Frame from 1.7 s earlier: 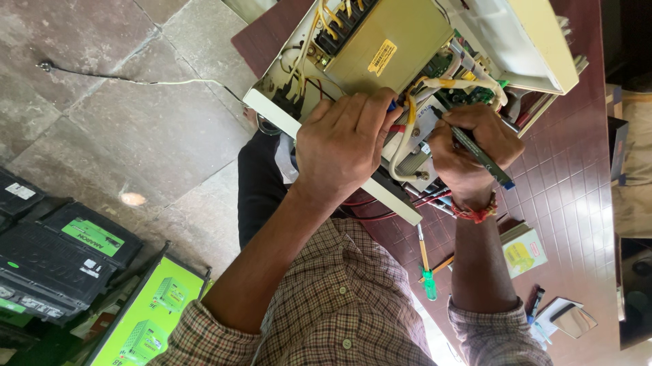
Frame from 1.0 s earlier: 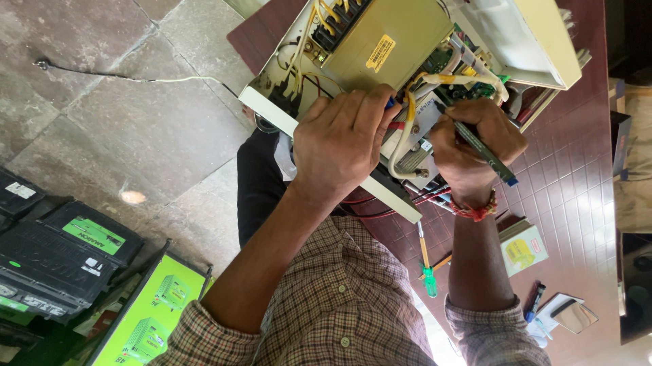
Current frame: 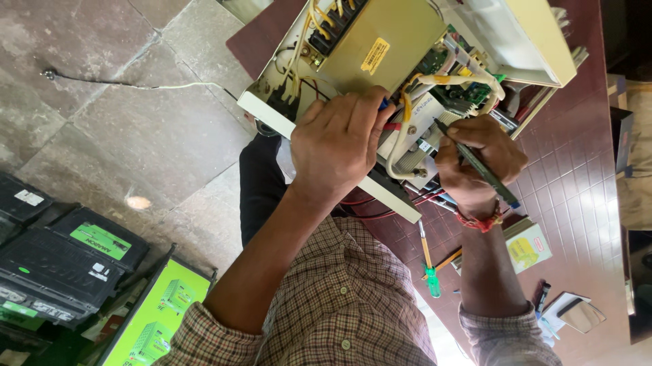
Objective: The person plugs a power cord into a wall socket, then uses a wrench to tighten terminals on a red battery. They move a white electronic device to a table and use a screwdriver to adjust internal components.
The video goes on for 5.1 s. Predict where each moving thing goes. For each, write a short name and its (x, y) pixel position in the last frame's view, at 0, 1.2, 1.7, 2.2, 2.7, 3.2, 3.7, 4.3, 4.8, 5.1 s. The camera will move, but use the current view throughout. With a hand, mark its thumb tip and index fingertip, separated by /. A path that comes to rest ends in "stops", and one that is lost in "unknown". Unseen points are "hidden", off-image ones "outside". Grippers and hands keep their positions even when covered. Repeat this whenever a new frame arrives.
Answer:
dark marker pen with blue end: (477, 164) (472, 155) (468, 155) (466, 154) (471, 154) stops
right hand: (449, 132)/(452, 137) (440, 133)/(442, 129) (436, 133)/(440, 132) (435, 134)/(438, 134) (442, 130)/(442, 127) (444, 129)/(444, 125) (447, 128)/(446, 124) stops

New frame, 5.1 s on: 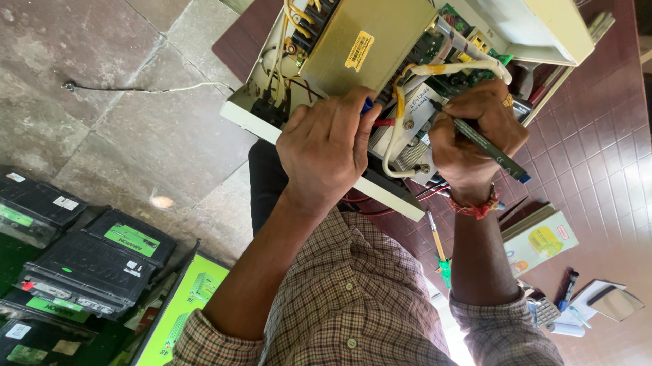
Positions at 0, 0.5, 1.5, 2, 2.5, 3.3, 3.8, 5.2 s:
dark marker pen with blue end: (481, 141) (481, 141) (481, 141) (479, 187) (471, 163) (427, 151) hidden hidden
blue marker cap: (368, 105) (368, 105) (370, 107) (382, 114) (382, 121) (366, 130) hidden hidden
left hand: (378, 105)/(363, 92) (379, 105)/(363, 93) (383, 109)/(367, 93) (368, 112)/(381, 97) (370, 117)/(382, 103) (367, 133)/(371, 75) (378, 125)/(374, 78) (363, 124)/(361, 96)
right hand: (452, 115)/(452, 112) (453, 113)/(453, 113) (456, 115)/(457, 112) (439, 163)/(446, 140) (425, 145)/(425, 128) (389, 140)/(393, 124) (644, 152)/(622, 151) (649, 23)/outside

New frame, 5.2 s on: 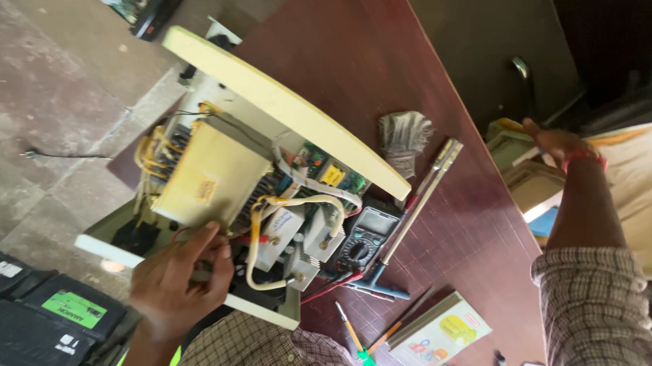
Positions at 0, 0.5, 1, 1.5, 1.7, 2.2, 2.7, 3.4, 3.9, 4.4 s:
small white stamp-like box with black band: hidden hidden hidden hidden hidden hidden hidden (594, 290) (281, 347) outside
small white box lid: hidden hidden hidden hidden hidden hidden hidden hidden (254, 344) outside
left hand: (221, 241)/(208, 222) (218, 246)/(201, 221) (214, 241)/(196, 216) (209, 249)/(191, 225) (198, 250)/(183, 229) (139, 215)/(156, 224) (184, 240)/(175, 219) (219, 268)/(207, 252) outside/(264, 316) outside/(226, 349)
right hand: (526, 125)/(543, 138) (607, 196)/(608, 203) (537, 251)/(529, 239) (518, 236)/(514, 235) (533, 228)/(530, 227) (595, 222)/(596, 220) (551, 242)/(571, 247) (573, 294)/(577, 292) (269, 360)/(299, 344) outside

